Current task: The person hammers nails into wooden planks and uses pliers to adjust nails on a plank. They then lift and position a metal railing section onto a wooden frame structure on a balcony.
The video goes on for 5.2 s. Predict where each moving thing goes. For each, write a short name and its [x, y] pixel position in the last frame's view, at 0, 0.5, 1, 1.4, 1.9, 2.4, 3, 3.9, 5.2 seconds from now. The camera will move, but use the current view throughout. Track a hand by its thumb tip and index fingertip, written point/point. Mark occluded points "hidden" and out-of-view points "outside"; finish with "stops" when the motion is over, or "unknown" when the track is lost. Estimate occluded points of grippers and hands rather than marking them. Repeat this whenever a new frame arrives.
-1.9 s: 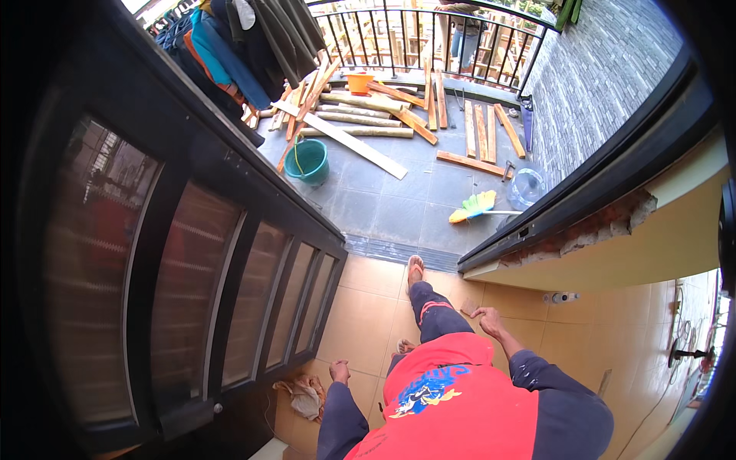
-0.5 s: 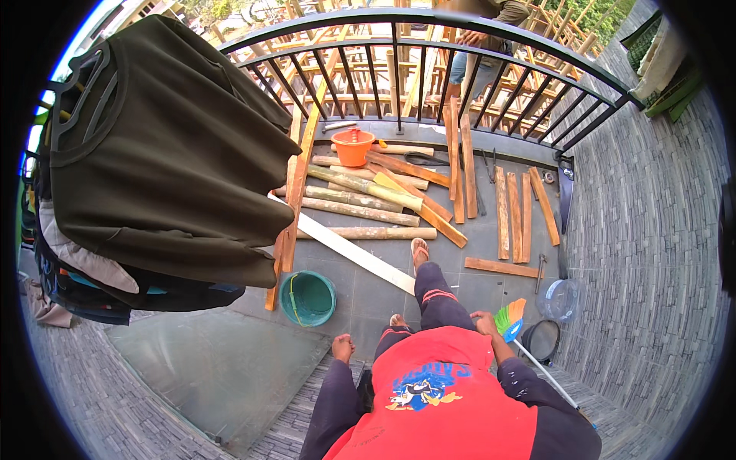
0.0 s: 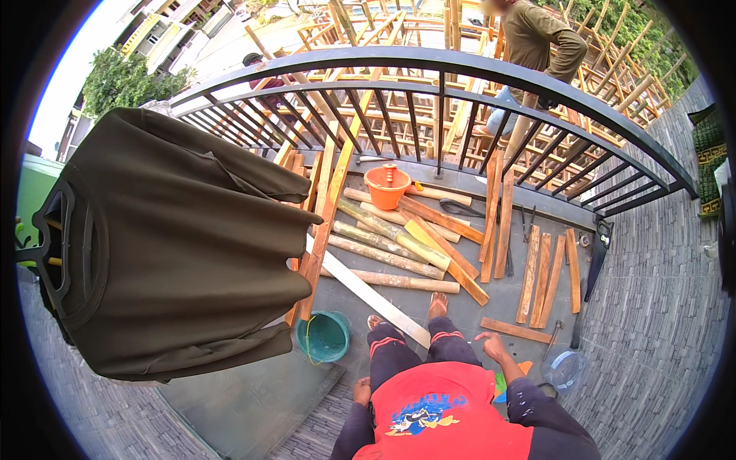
left hand: [368, 380]/[368, 378] [367, 367]/[368, 367] [370, 363]/[371, 363] [367, 363]/[368, 364] [373, 374]/[375, 375] [367, 345]/[369, 345] [346, 335]/[347, 334] [375, 309]/[376, 310] [393, 268]/[402, 258]
right hand: [486, 348]/[474, 343] [482, 349]/[471, 343] [485, 344]/[473, 339] [480, 344]/[469, 341] [488, 328]/[478, 325] [487, 315]/[478, 314] [472, 292]/[477, 290] [426, 79]/[414, 74] [437, 207]/[451, 203]

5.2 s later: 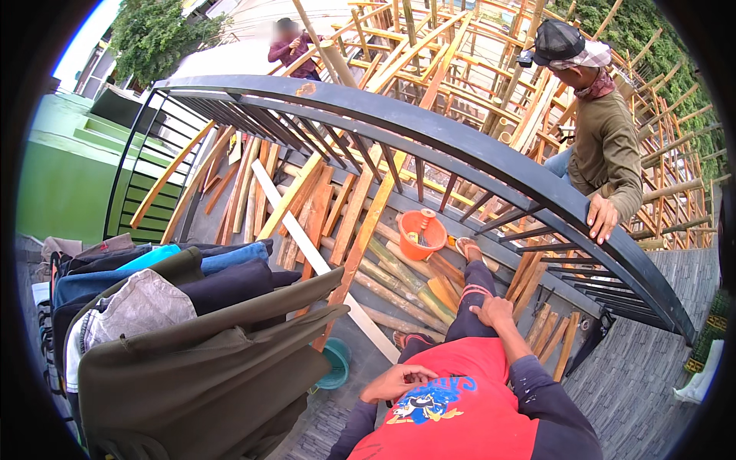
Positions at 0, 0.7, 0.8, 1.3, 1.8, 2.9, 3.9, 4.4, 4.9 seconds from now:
long wooden plank with nails: [371, 216] [371, 216] [371, 216] [370, 225] [372, 211] [369, 218] [370, 233] [380, 215] [380, 215]
left hand: [425, 389]/[434, 377] [374, 316]/[364, 306] [368, 310]/[355, 301] [358, 300]/[338, 287] [354, 303]/[343, 292] [350, 311]/[343, 298] [353, 315]/[340, 301] [400, 336]/[389, 321] [418, 354]/[408, 340]
right hand: [476, 306]/[489, 301] [475, 345]/[468, 340] [478, 350]/[471, 345] [502, 368]/[496, 363] [499, 366]/[493, 360] [493, 371]/[487, 365] [495, 364]/[490, 359] [482, 358]/[477, 355] [464, 343]/[457, 337]

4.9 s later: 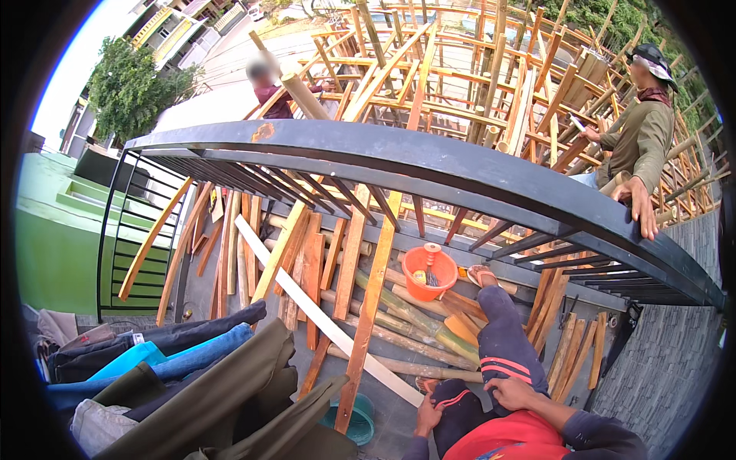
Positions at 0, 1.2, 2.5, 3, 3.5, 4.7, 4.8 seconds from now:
right hand: [494, 392]/[486, 386] [519, 385]/[525, 383] [517, 371]/[519, 366] [521, 368]/[524, 362] [516, 362]/[514, 359] [506, 368]/[505, 363] [503, 372]/[504, 369]

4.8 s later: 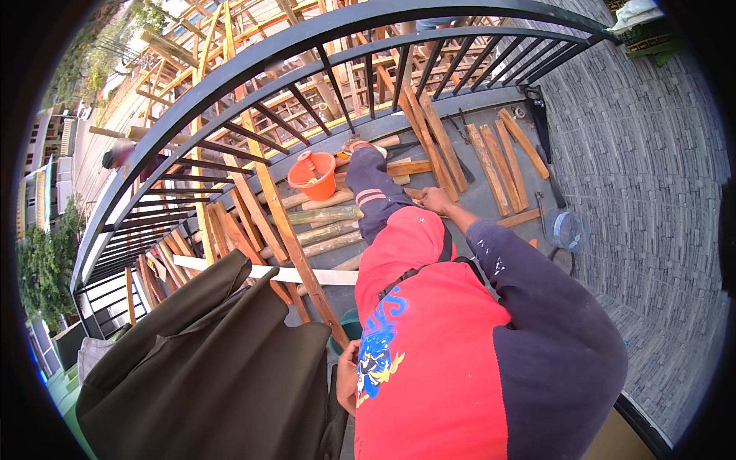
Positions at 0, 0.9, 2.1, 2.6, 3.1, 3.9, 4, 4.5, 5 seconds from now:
black-handled pincer pliers: [460, 127] [460, 127] [460, 127] [466, 128] [484, 152] [413, 340] [430, 341] [445, 337] [440, 297]
left hand: [378, 354]/[372, 342] [428, 368]/[423, 352] [533, 265]/[511, 293] [532, 263]/[516, 296] [513, 259]/[493, 285] [424, 337]/[418, 340] [441, 340]/[435, 344] [456, 344]/[450, 338] [455, 288]/[451, 289]
right hand: [420, 200]/[422, 198] [463, 206]/[461, 200] [481, 133]/[482, 117] [464, 114]/[465, 99] [499, 151]/[499, 130] [505, 269]/[506, 256] [506, 273]/[511, 262] [521, 314]/[519, 314] [515, 254]/[514, 253]

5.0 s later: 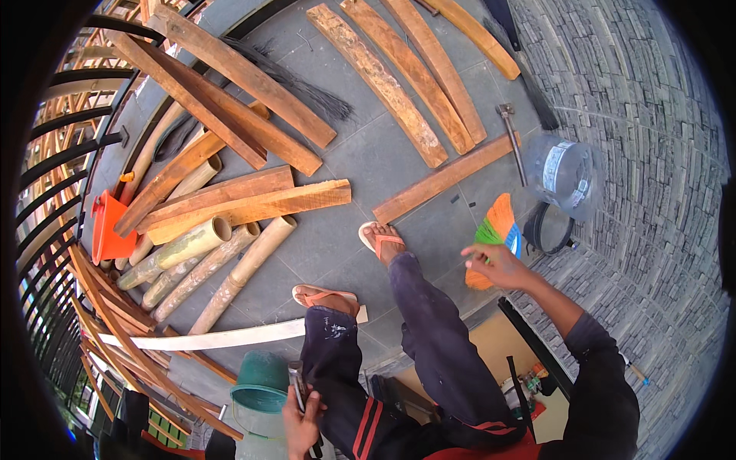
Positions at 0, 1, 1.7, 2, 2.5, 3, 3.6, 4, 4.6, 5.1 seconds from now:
long wooden plank with nails: [121, 336] [121, 336] [121, 336] [121, 336] [121, 336] [166, 377] stops
black-handled pincer pliers: [300, 393] [295, 325] [219, 304] [225, 305] [224, 303] [225, 328] stops
hatchet with dark handle: [513, 140] hidden [224, 246] [184, 273] [140, 352] [141, 367] [146, 364] [105, 367] [141, 358] [131, 355]
left hand: [315, 393]/[311, 389] [304, 322]/[296, 332] [219, 290]/[208, 296] [224, 294]/[218, 302] [225, 294]/[220, 306] [188, 394]/[178, 381] [186, 403]/[182, 393] [185, 398]/[181, 393] [181, 401]/[177, 394] [186, 391]/[181, 391]
right hand: [461, 268]/[461, 256] [488, 67]/[484, 62] [272, 243]/[254, 235] [232, 288]/[214, 276] [171, 368]/[160, 357] [156, 370]/[145, 361] [153, 362]/[145, 351] [131, 386]/[121, 374] [152, 377]/[147, 366] [143, 383]/[142, 372]

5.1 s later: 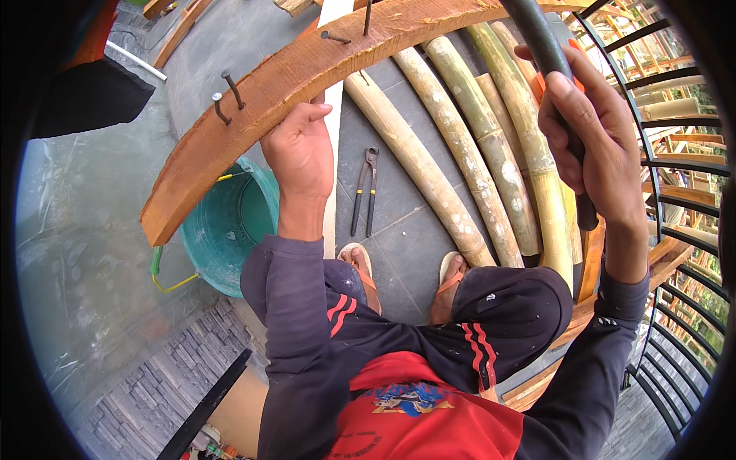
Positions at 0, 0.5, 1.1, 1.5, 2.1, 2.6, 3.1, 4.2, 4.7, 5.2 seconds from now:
long wooden plank with nails: [345, 46] [344, 48] [338, 27] [327, 31] [334, 37] [333, 38] [311, 48] [339, 55] [354, 52] [334, 56]
hatchet with dark handle: [546, 52] outside [458, 19] [459, 33] hidden outside [501, 48] hidden [606, 12] [498, 77]
left hand: [306, 92]/[289, 59] [201, 95]/[211, 110] [195, 83]/[223, 120] [191, 88]/[222, 125] [187, 99]/[222, 136] [185, 106]/[219, 143] [176, 110]/[215, 150] [201, 101]/[237, 144] [207, 94]/[244, 136] [208, 103]/[245, 140]
right hand: [558, 68]/[520, 50] [532, 67]/[521, 48] [521, 94]/[522, 77] [531, 96]/[529, 79] unknown

